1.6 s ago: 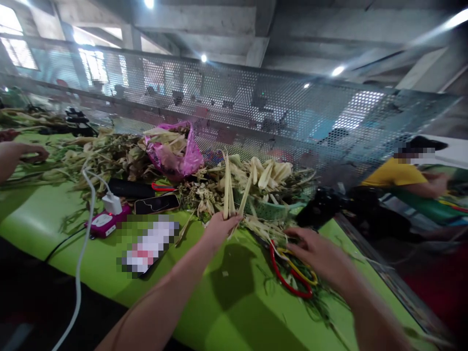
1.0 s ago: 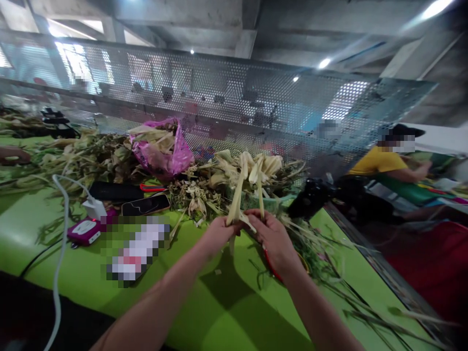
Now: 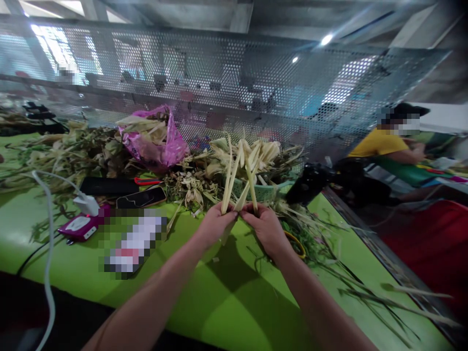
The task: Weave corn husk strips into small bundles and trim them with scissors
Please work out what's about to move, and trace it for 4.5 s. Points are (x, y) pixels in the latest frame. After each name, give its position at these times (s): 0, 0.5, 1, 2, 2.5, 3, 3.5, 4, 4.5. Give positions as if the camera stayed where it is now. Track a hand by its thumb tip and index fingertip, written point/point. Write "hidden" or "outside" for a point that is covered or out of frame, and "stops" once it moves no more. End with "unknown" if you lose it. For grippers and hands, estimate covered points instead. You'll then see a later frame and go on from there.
bundle of pale corn husk strips: (232, 190) (230, 189) (232, 189) (218, 188) (199, 182) (209, 183) (225, 187) (242, 192) (236, 196)
single pale corn husk strip: (252, 187) (252, 185) (251, 184) (263, 186) (261, 183) (259, 180) (257, 177) hidden hidden
left hand: (239, 213)/(237, 213) (238, 212)/(235, 214) (236, 212)/(234, 213) (231, 207)/(227, 210) (218, 200)/(214, 203) (229, 202)/(226, 205) unknown

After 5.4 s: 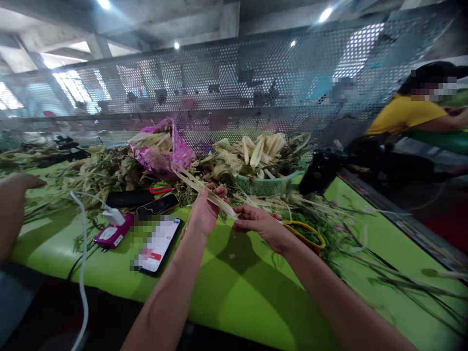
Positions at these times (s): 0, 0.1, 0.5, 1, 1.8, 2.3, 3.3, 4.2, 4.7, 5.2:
bundle of pale corn husk strips: (208, 194) (209, 194) (209, 192) (212, 190) (216, 191) (215, 189) (256, 202) (222, 189) (198, 191) (203, 192)
scissors with red and yellow handles: (301, 235) (301, 235) (301, 235) (301, 235) (301, 235) (301, 235) (301, 235) (290, 235) (289, 229) (228, 207)
left hand: (208, 187)/(212, 186) (209, 187)/(213, 186) (213, 188)/(218, 187) (216, 190)/(222, 187) (219, 190)/(225, 181) (220, 189)/(226, 187) (251, 217)/(250, 228) (225, 176)/(225, 184) (201, 179)/(199, 184) (205, 180)/(204, 185)
right hand: (235, 221)/(232, 214) (234, 221)/(232, 212) (233, 221)/(231, 207) (236, 213)/(233, 214) (238, 218)/(236, 220) (232, 214)/(230, 221) (260, 196)/(257, 193) (306, 243)/(291, 228) (304, 235)/(294, 220) (238, 207)/(232, 197)

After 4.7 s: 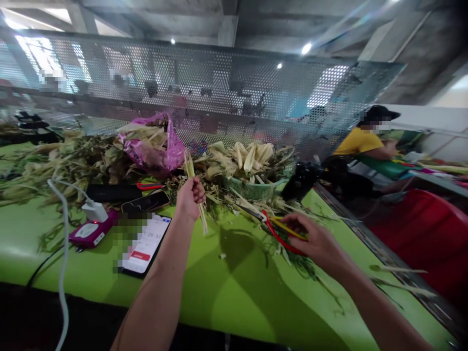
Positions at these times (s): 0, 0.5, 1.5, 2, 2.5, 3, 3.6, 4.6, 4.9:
bundle of pale corn husk strips: (195, 189) (200, 191) (228, 193) (238, 194) (257, 213) (259, 214) (242, 202) (227, 187) (244, 197)
scissors with red and yellow handles: (279, 230) (223, 207) (233, 214) stops
thin husk tying strand: hidden hidden hidden (274, 230) (277, 220) (277, 220) (309, 241) (271, 210) (256, 206)
left hand: (198, 178)/(197, 183) (202, 179)/(202, 184) (233, 194)/(232, 203) (241, 199)/(242, 208) (264, 227)/(259, 231) (267, 231)/(261, 231) (254, 213)/(250, 214) (239, 194)/(235, 196) (254, 211)/(251, 207)
right hand: (290, 236)/(281, 222) (230, 208)/(224, 198) (280, 240)/(276, 234) (274, 226)/(274, 228) (279, 217)/(280, 219) (280, 215)/(280, 219) (368, 253)/(366, 256) (298, 225)/(295, 219) (260, 209)/(257, 200)

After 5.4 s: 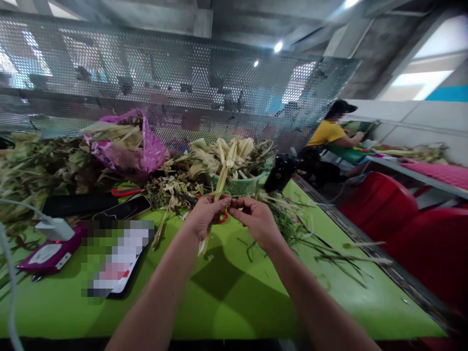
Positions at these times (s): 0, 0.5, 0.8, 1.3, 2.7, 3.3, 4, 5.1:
bundle of pale corn husk strips: (219, 193) (217, 194) (218, 196) (227, 195) (228, 200) (242, 207) (244, 235) (245, 224)
thin husk tying strand: (232, 204) (236, 203) (234, 199) (252, 206) (236, 206) (242, 207) (246, 220) (243, 213)
left hand: (233, 198)/(228, 201) (233, 197)/(228, 202) (234, 198)/(230, 203) (240, 207)/(238, 210) (236, 212)/(234, 211) (243, 210)/(243, 219) (239, 233)/(239, 239) (238, 222)/(238, 230)
right hand: (229, 209)/(232, 209) (242, 209)/(242, 208) (233, 206)/(235, 207) (275, 215)/(273, 213) (244, 207)/(239, 199) (245, 201)/(247, 208) (251, 211)/(251, 213) (245, 208)/(244, 209)

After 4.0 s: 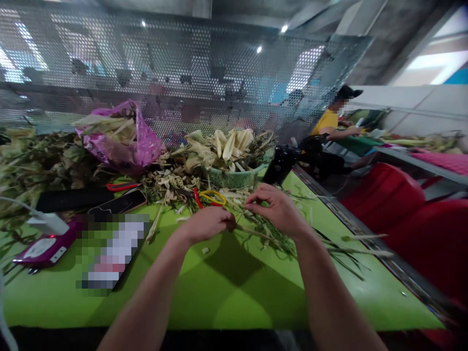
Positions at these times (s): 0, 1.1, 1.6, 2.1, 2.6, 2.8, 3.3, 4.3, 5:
bundle of pale corn husk strips: (238, 228) (239, 218) (224, 189) (229, 194) (238, 219) (253, 217) (224, 188) (233, 191) (236, 204)
thin husk tying strand: (241, 214) (238, 207) (225, 199) (223, 200) (238, 210) (246, 205) (231, 192) (230, 195) (241, 199)
left hand: (233, 226)/(234, 232) (232, 216)/(233, 224) (221, 191)/(221, 198) (226, 196)/(224, 203) (235, 218)/(237, 223) (243, 218)/(246, 222) (224, 191)/(223, 193) (232, 198)/(232, 202) (232, 213)/(243, 203)
right hand: (246, 204)/(246, 206) (240, 201)/(240, 203) (230, 205)/(229, 208) (223, 209)/(231, 222) (240, 200)/(244, 207) (252, 190)/(255, 197) (241, 202)/(241, 195) (234, 196)/(232, 198) (240, 193)/(248, 205)

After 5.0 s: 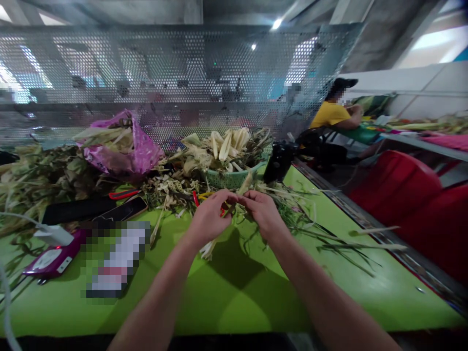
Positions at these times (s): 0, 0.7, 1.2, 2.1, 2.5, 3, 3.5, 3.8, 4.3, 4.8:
bundle of pale corn husk strips: (233, 205) (235, 202) (223, 224) (220, 233) (221, 234) (222, 232) (222, 232) (222, 229) stops
thin husk tying strand: (238, 199) (236, 200) (231, 200) stops
left hand: (230, 214)/(240, 203) (232, 210)/(237, 211) (233, 201)/(227, 203) (228, 210)/(228, 207) (232, 207)/(228, 205) (229, 206)/(227, 204) (228, 206)/(226, 203) (226, 205)/(223, 203) (226, 209)/(224, 203) (222, 207)/(228, 201)
right hand: (236, 193)/(245, 205) (235, 196)/(245, 206) (233, 200)/(236, 207) (232, 203)/(235, 210) (241, 193)/(237, 205) (235, 204)/(234, 205) stops

